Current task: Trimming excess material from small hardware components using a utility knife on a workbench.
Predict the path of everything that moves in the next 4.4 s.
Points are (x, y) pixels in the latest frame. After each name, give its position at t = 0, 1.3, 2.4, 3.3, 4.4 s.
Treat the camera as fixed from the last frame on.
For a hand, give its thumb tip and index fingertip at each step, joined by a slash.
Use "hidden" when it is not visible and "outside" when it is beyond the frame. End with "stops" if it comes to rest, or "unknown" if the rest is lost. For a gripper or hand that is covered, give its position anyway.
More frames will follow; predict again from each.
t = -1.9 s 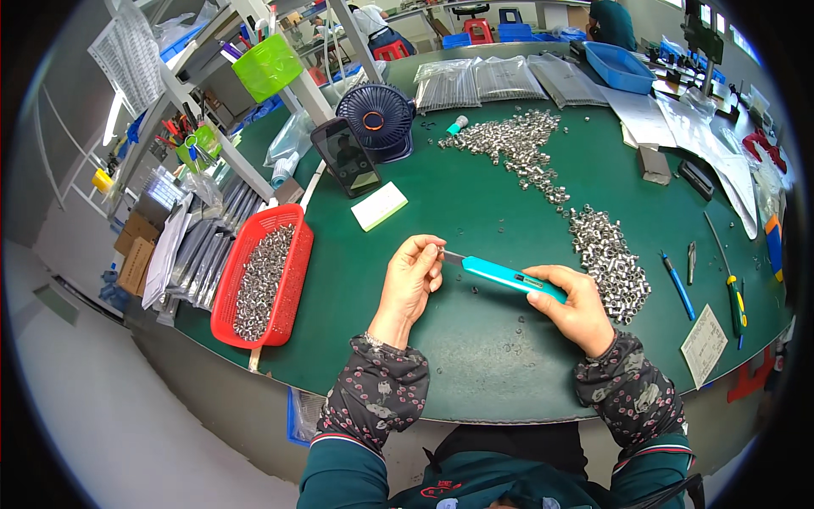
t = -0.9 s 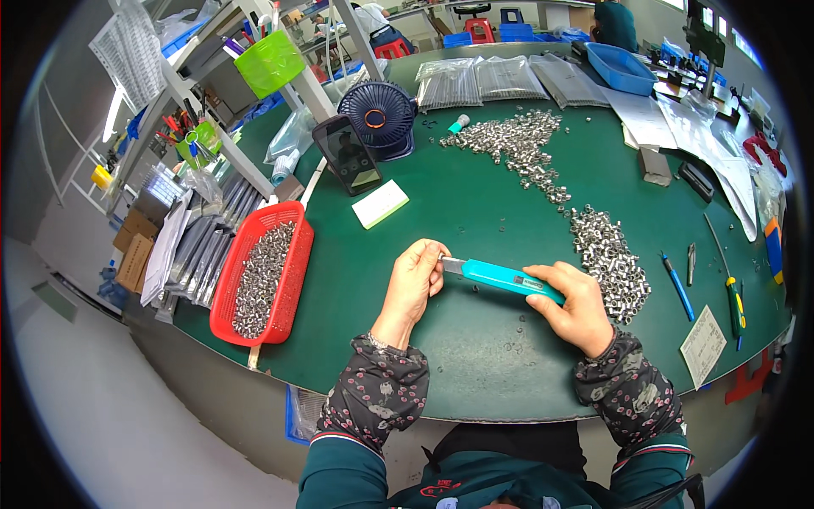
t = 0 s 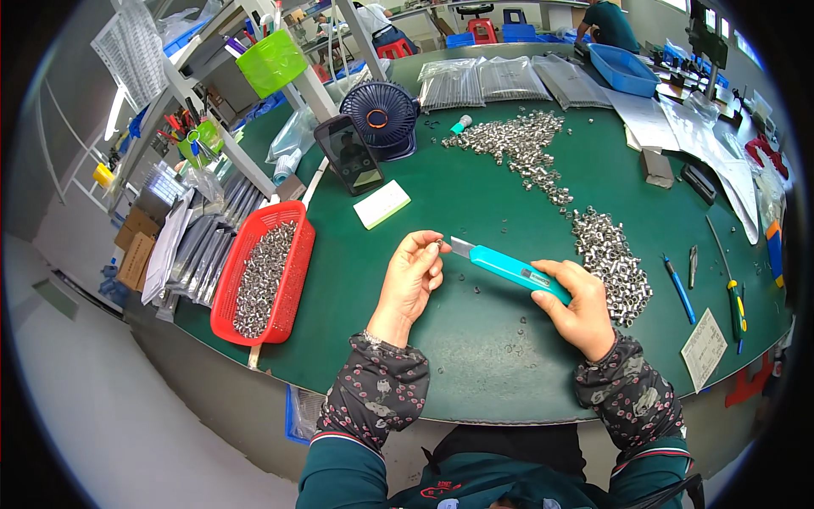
small silver metal part: (439, 244) (438, 246) (440, 255) (439, 261) hidden
left hand: (433, 244)/(437, 238) (429, 242)/(438, 240) (432, 243)/(444, 252) (432, 240)/(442, 262) (452, 260)/(440, 282)

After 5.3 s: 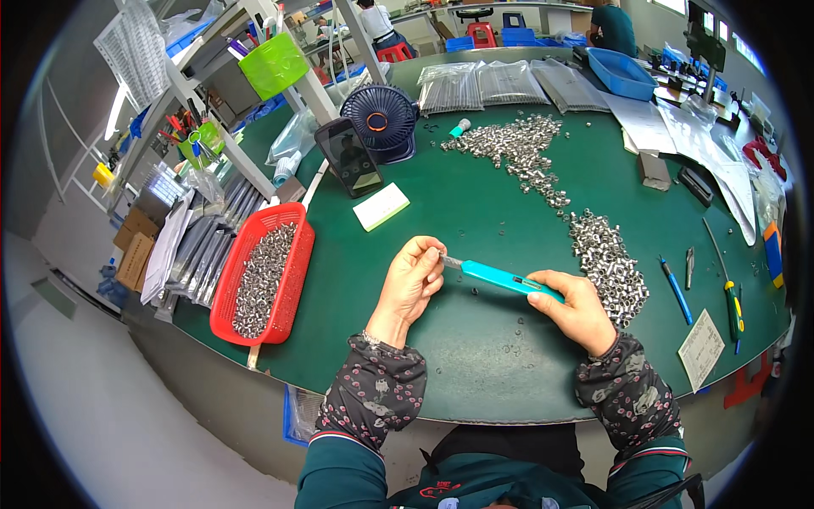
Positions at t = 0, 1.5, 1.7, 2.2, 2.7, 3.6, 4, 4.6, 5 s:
teal utility knife: (505, 279) (545, 248) (609, 179) (646, 173) (594, 185) (510, 280) stops
small silver metal part: hidden hidden hidden hidden (529, 267) (446, 256) (445, 259) stops
left hand: (432, 247)/(438, 247) (425, 245)/(435, 246) (462, 252)/(465, 237) (573, 297)/(576, 282) (525, 269)/(525, 264) (438, 252)/(446, 250) (436, 250)/(447, 256) (433, 247)/(446, 264) (432, 246)/(443, 268)
right hand: (530, 301)/(530, 283) (569, 264)/(570, 242) (611, 224)/(620, 205) (639, 215)/(644, 201) (600, 225)/(609, 208) (530, 301)/(529, 289) (531, 301)/(536, 278) (532, 300)/(539, 276) (535, 297)/(541, 273)

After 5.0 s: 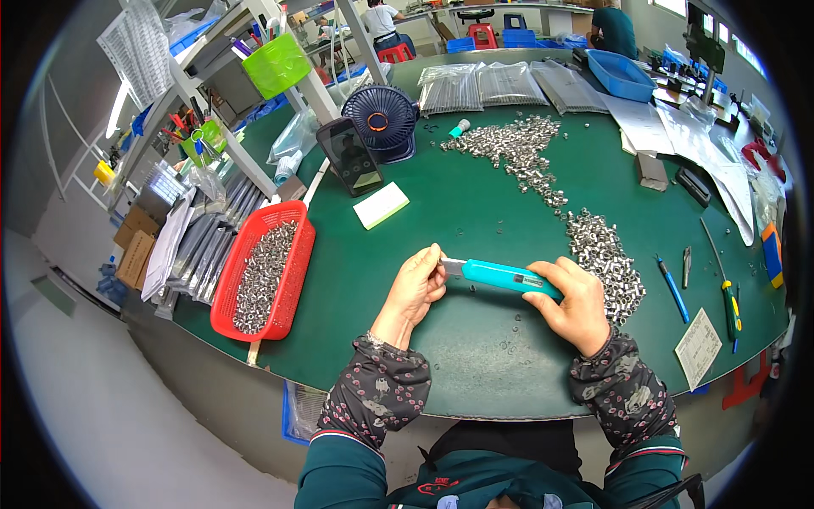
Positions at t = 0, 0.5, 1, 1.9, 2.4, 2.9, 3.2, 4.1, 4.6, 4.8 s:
teal utility knife: (506, 276) (518, 260) (514, 267) (507, 280) (527, 249) (515, 267) (510, 274) stops
left hand: (431, 244)/(442, 265) (434, 246)/(445, 252) (434, 246)/(442, 253) (442, 252)/(435, 276) (426, 241)/(433, 264) (429, 245)/(438, 245) (430, 245)/(440, 246) (430, 247)/(441, 244) (438, 249)/(446, 248) (437, 249)/(445, 250)

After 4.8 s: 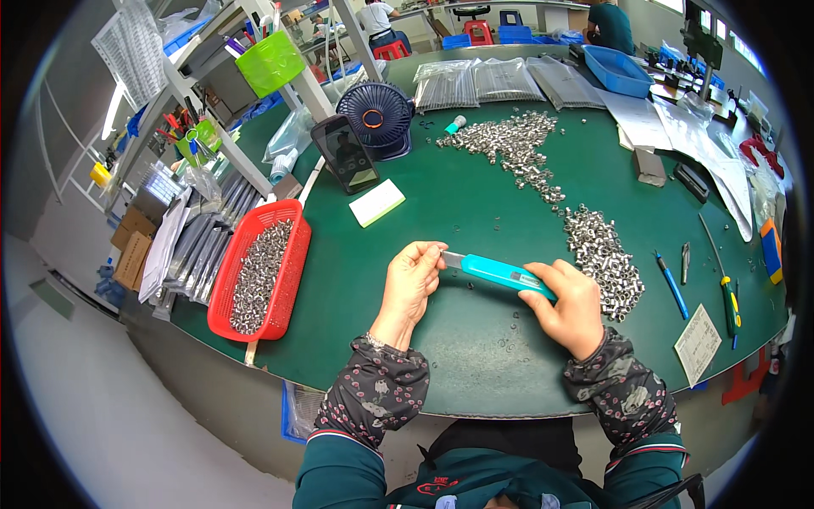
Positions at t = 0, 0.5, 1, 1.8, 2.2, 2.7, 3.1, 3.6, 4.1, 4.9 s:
teal utility knife: (504, 274) (504, 276) (507, 269) (513, 262) (508, 268) (505, 273) (513, 256) (511, 265) (640, 159) (591, 188)
left hand: (434, 247)/(442, 248) (431, 244)/(441, 246) (426, 243)/(437, 247) (425, 242)/(440, 253) (428, 243)/(442, 244) (433, 246)/(439, 243) (433, 248)/(443, 247) (432, 249)/(441, 249) (529, 269)/(525, 266) (502, 253)/(500, 247)
right hand: (527, 293)/(534, 271) (524, 295)/(527, 276) (530, 290)/(537, 268) (533, 288)/(541, 264) (530, 290)/(535, 268) (526, 293)/(529, 273) (537, 286)/(544, 261) (538, 285)/(542, 260) (643, 211)/(643, 199) (596, 228)/(602, 210)

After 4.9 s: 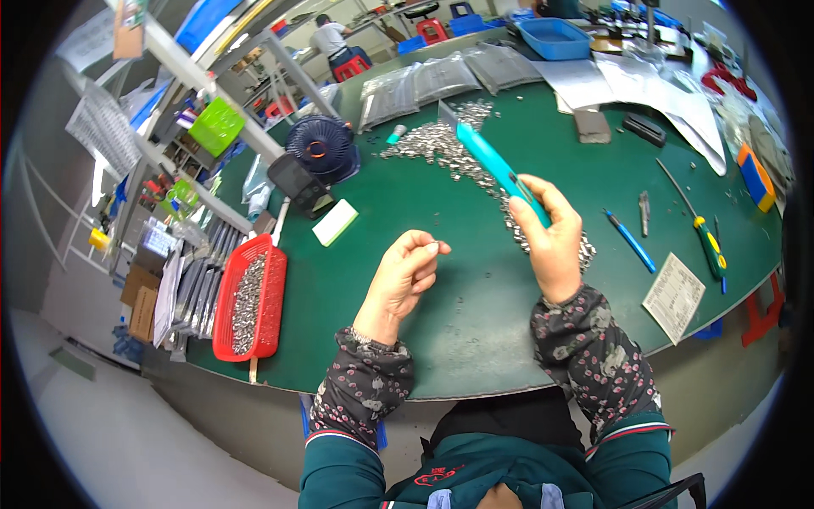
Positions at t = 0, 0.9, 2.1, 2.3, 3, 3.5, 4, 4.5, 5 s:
teal utility knife: (496, 167) (444, 266) (444, 264) (444, 264) (442, 267) (442, 260) (444, 262) (442, 259) (454, 247)
small silver metal part: (439, 244) (386, 255) (391, 261) (390, 262) (392, 268) (383, 258) (383, 253) (386, 254) (383, 248)
left hand: (433, 247)/(431, 242) (377, 252)/(385, 249) (381, 251)/(391, 258) (380, 250)/(391, 260) (387, 255)/(387, 272) (380, 252)/(386, 266) (376, 253)/(380, 248) (379, 252)/(386, 251) (372, 249)/(383, 246)
right hand: (509, 204)/(516, 185) (464, 281)/(468, 264) (470, 275)/(471, 253) unknown

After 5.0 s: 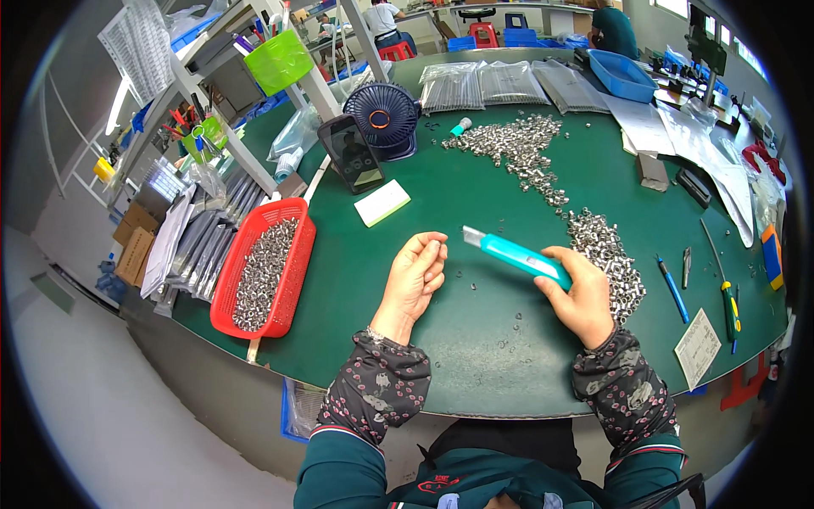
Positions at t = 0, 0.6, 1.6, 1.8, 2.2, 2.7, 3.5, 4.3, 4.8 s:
teal utility knife: (523, 258) (504, 276) (509, 272) (510, 273) (523, 252) (507, 276) (641, 169) (616, 171) (515, 262)
left hand: (431, 241)/(442, 240) (432, 242)/(441, 249) (437, 246)/(441, 239) (443, 249)/(448, 244) (434, 244)/(441, 241) (434, 246)/(445, 246) (563, 271)/(564, 262) (556, 256)/(554, 251) (422, 242)/(431, 241)
right hand: (543, 279)/(551, 256) (526, 297)/(534, 277) (528, 293)/(535, 276) (531, 294)/(537, 276) (547, 276)/(556, 254) (530, 296)/(537, 274) (642, 213)/(641, 205) (624, 213)/(624, 204) (539, 286)/(542, 269)

